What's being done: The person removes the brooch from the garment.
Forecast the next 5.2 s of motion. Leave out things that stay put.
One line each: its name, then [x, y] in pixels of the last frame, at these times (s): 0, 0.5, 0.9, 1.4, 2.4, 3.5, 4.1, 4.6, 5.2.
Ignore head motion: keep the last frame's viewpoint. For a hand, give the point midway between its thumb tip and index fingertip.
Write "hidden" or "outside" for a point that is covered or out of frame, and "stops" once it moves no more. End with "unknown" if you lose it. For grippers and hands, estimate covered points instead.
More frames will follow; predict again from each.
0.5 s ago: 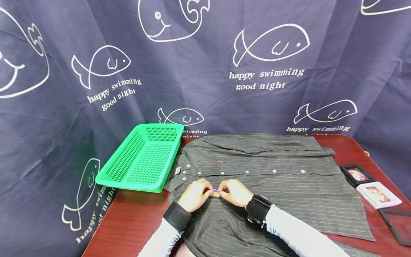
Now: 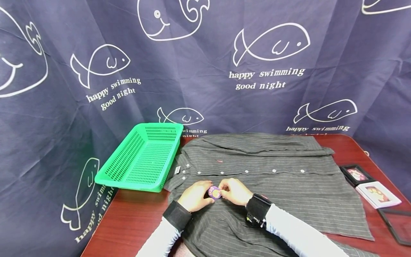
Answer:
round purple brooch: [215, 192] [215, 195] [216, 196] [217, 197] [240, 168] [252, 160] [252, 158] [248, 161] [240, 167]
left hand: [217, 193] [215, 195] [215, 195] [214, 195] [214, 195] [221, 183] [236, 169] stops
right hand: [224, 194] [225, 196] [226, 197] [227, 197] [249, 170] [262, 162] [263, 161] [258, 166] [252, 172]

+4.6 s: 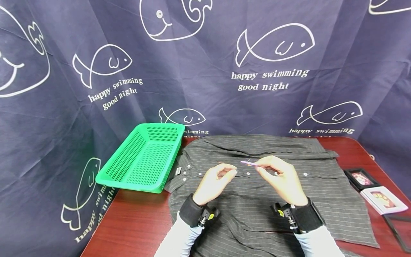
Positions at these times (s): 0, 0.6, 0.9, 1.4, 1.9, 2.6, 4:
round purple brooch: [250, 163] [241, 169] [240, 172] [238, 172] [237, 172] [238, 171] [240, 173]
right hand: [260, 168] [254, 175] [252, 175] [249, 177] [251, 173] [248, 167] [244, 176]

